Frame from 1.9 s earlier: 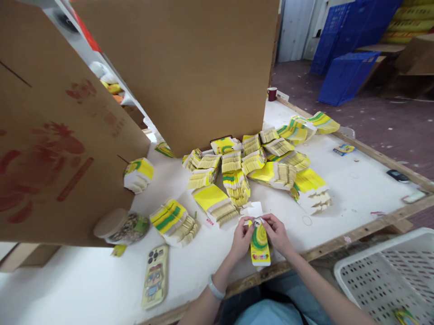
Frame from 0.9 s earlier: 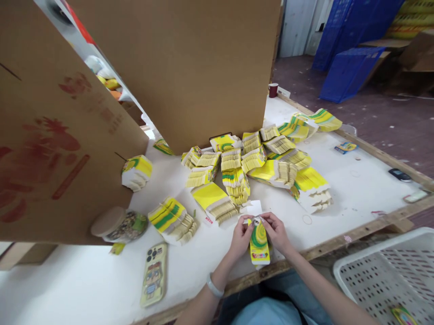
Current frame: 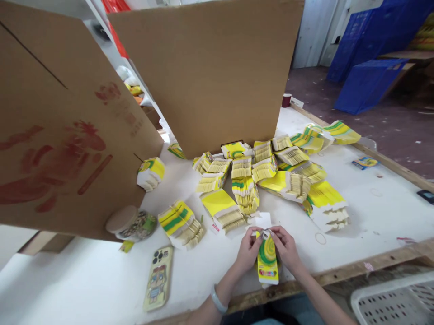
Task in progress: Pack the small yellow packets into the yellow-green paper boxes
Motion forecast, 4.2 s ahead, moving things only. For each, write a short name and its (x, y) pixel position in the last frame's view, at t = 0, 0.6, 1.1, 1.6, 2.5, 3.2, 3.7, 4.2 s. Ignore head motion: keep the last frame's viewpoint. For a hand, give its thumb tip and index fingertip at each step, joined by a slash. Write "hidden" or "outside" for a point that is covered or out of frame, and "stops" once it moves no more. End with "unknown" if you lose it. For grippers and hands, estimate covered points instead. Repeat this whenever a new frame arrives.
yellow-green paper box: (267, 258) (269, 254) (267, 253) (266, 250) hidden outside stops
left hand: (263, 236)/(262, 233) (268, 250)/(262, 225) (267, 255)/(263, 234) (267, 256)/(265, 228) (263, 244)/(252, 251) (267, 233)/(266, 241) (266, 233)/(265, 241) (268, 236)/(266, 242)
right hand: (270, 233)/(268, 234) (274, 233)/(275, 225) (271, 253)/(266, 232) (274, 248)/(265, 228) (333, 258)/(327, 245) (274, 229)/(278, 241) (272, 229)/(277, 241) (271, 232)/(275, 235)

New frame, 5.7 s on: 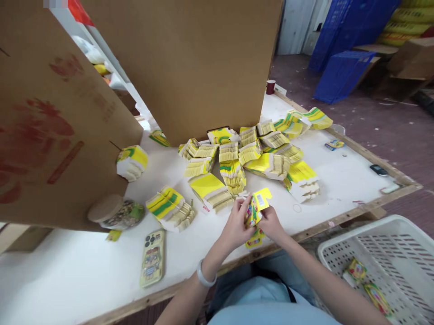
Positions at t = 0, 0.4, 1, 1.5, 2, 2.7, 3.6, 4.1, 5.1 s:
yellow-green paper box: (255, 209) (254, 204) (247, 213) (247, 213) (249, 223) (248, 217) (257, 258) (246, 251) (230, 202)
left hand: (253, 226)/(252, 193) (250, 218)/(252, 192) (243, 207)/(247, 194) (243, 209)/(249, 202) (248, 215)/(252, 207) (242, 210)/(240, 200) (249, 235)/(253, 239) (235, 229)/(242, 230) (227, 185)/(232, 182)
right hand: (253, 210)/(247, 206) (252, 202)/(247, 201) (251, 200)/(250, 204) (254, 203)/(260, 198) (246, 211)/(244, 214) (253, 210)/(256, 200) (259, 233)/(260, 243) (248, 237)/(245, 227) (232, 196)/(229, 184)

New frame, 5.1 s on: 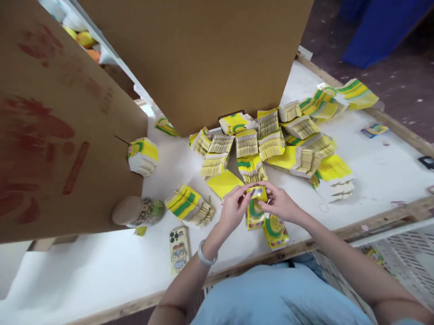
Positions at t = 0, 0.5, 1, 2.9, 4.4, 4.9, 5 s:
yellow-green paper box: (256, 208) (297, 207) (401, 263) hidden hidden hidden hidden
yellow-green paper box: (275, 230) (275, 230) (275, 230) (291, 206) (277, 209) stops
left hand: (252, 191)/(255, 184) (274, 188)/(274, 183) (273, 203)/(265, 197) (292, 231)/(287, 201) (273, 207)/(276, 206) (273, 207)/(273, 195) (270, 206)/(260, 188)
right hand: (257, 201)/(252, 185) (301, 190)/(289, 185) (389, 231)/(397, 217) (285, 212)/(281, 199) (282, 197)/(278, 199) (280, 201)/(277, 193) (281, 201)/(285, 187)

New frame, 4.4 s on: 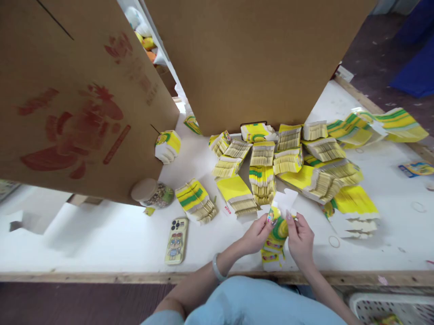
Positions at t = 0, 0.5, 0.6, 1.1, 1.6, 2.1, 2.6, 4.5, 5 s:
yellow-green paper box: (279, 227) (279, 229) (278, 229) (273, 238) (273, 263) (274, 261) (274, 264) hidden hidden
yellow-green paper box: hidden hidden hidden hidden hidden hidden hidden (270, 241) (279, 235)
left hand: (275, 223)/(279, 225) (275, 224)/(279, 212) (273, 222)/(267, 201) (270, 224)/(268, 209) (269, 239)/(270, 231) (269, 242)/(273, 240) (273, 246)/(277, 234) (269, 237)/(263, 242) (282, 244)/(280, 246)
right hand: (287, 217)/(283, 217) (285, 220)/(284, 212) (286, 220)/(294, 207) (282, 227)/(282, 214) (282, 239)/(282, 233) (279, 257)/(275, 242) (273, 253)/(270, 238) (332, 237)/(332, 229) (283, 221)/(282, 218)

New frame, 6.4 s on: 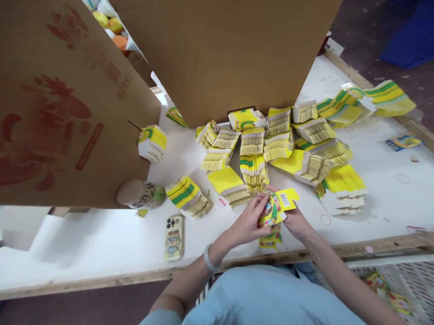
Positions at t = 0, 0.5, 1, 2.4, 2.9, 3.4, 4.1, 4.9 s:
yellow-green paper box: (276, 209) (275, 220) (270, 248) outside hidden hidden hidden hidden
yellow-green paper box: hidden hidden hidden (269, 223) (271, 225) (280, 227) (268, 226) (272, 239)
left hand: (272, 232)/(273, 195) (271, 220)/(275, 216) (267, 238)/(269, 228) (270, 226)/(258, 229) (273, 235)/(268, 245) (279, 252)/(274, 209) (270, 228)/(270, 227) (270, 228)/(265, 207)
right hand: (270, 209)/(264, 189) (279, 207)/(284, 197) (277, 230)/(275, 231) (414, 265)/(429, 261) (278, 215)/(276, 210) (283, 224)/(276, 210) (277, 219)/(276, 211) (281, 226)/(282, 215)

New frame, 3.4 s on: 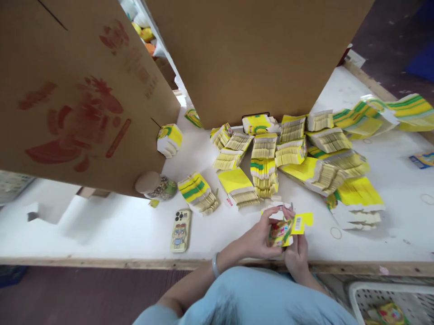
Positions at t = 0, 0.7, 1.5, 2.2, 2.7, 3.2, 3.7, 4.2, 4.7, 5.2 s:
yellow-green paper box: (286, 231) (273, 230) (277, 243) (275, 248) (275, 249) (274, 248) (273, 247) (270, 236) (273, 231) (281, 238)
left hand: (283, 256)/(282, 212) (276, 231)/(275, 230) (276, 231)/(272, 210) (272, 228)/(275, 223) (273, 228)/(274, 225) (270, 228)/(272, 225) (270, 226)/(271, 225) (272, 227)/(270, 211) (275, 224)/(271, 214) (282, 240)/(281, 222)
right hand: (290, 228)/(283, 215) (284, 223)/(283, 216) (287, 230)/(289, 220) (287, 229)/(283, 225) (286, 229)/(282, 226) (284, 229)/(280, 226) (284, 228)/(288, 217) (281, 222)/(282, 212) (287, 226)/(278, 214) (282, 237)/(276, 215)

